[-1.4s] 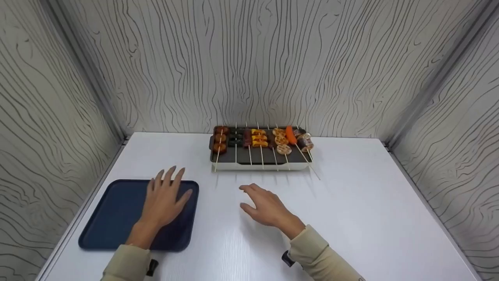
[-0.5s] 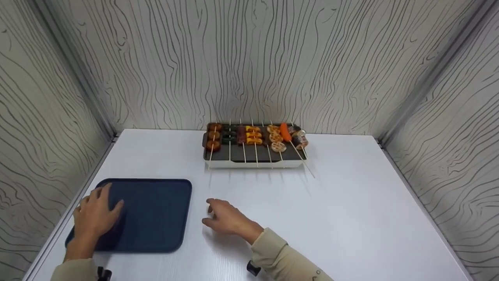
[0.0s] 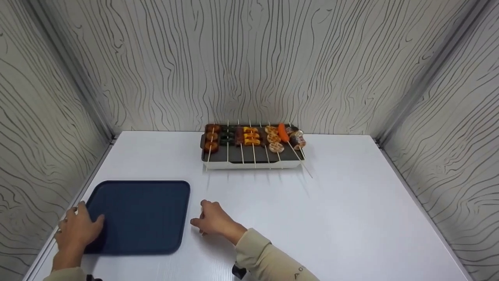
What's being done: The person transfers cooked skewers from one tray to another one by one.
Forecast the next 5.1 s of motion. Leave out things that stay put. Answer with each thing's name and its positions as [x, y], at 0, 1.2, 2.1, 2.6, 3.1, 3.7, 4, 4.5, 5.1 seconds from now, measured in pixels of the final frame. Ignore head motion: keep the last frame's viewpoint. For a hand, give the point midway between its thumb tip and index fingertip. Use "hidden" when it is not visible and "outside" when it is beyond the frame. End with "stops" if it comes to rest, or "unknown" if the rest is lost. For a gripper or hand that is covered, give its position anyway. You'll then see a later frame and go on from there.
dark blue tray: [129, 216] [131, 216] [133, 217] [139, 210] [153, 208] [167, 209] [175, 210] [190, 212] [205, 210]
left hand: [99, 215] [94, 221] [92, 225] [95, 220] [109, 218] [120, 219] [128, 220] [140, 222] [156, 220]
right hand: [202, 226] [190, 221] [192, 221] [199, 215] [213, 212] [229, 212] [236, 213] [250, 212] [263, 212]

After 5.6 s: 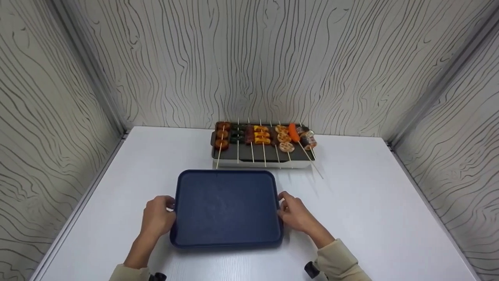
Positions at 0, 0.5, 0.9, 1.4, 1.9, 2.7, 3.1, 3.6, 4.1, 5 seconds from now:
dark blue tray: [227, 207] [241, 205] [251, 206] [261, 207] [266, 209] stops
left hand: [180, 214] [196, 212] [205, 212] [215, 214] [221, 215] [225, 217] [226, 218] [226, 213] stops
right hand: [283, 212] [297, 213] [305, 213] [314, 214] [319, 217] [319, 217] [320, 217] [320, 217] [320, 218] [331, 185]

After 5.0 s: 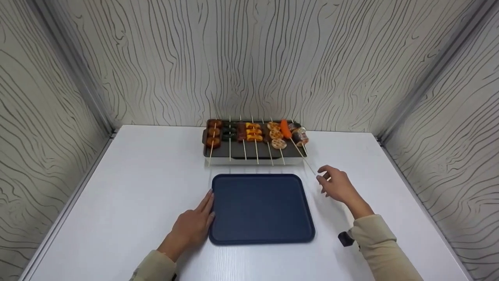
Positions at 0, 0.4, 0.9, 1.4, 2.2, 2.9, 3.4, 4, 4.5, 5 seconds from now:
silver-skinned fish skewer: [299, 136] [299, 136] [299, 136] [300, 136] [300, 135] [310, 135] [314, 137] [321, 141] [328, 143] [331, 145]
right hand: [323, 181] [321, 167] [314, 163] [312, 161] [314, 164] [320, 164] [327, 168] [333, 171] [339, 174] [342, 178]

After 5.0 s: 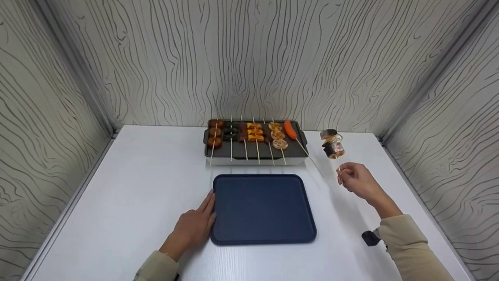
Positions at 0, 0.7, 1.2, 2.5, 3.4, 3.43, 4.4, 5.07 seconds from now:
silver-skinned fish skewer: [332, 145] [330, 154] [320, 168] [309, 191] [304, 196] stops
right hand: [343, 178] [342, 192] [334, 207] [324, 228] [318, 235] [318, 235] [317, 231] [319, 226]

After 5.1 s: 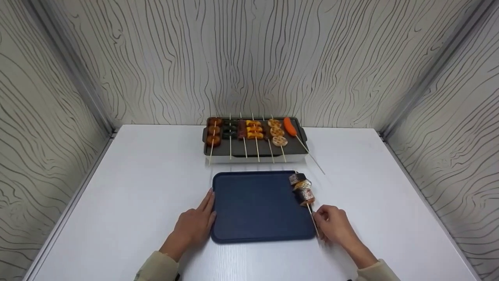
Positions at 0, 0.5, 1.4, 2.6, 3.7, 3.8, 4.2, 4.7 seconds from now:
orange sausage skewer: [289, 127] [289, 127] [289, 127] [290, 127] [294, 127] [294, 126] [296, 123] [299, 119]
right hand: [319, 223] [331, 202] [331, 170] [321, 167] [318, 171] [319, 171] [322, 172] [325, 175]

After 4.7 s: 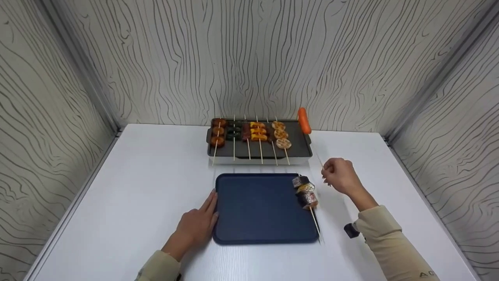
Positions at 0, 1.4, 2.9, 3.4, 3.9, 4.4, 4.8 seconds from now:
orange sausage skewer: [303, 122] [314, 157] [290, 188] stops
right hand: [329, 178] [342, 226] [322, 255] [319, 255] [319, 254] [322, 249] [332, 229]

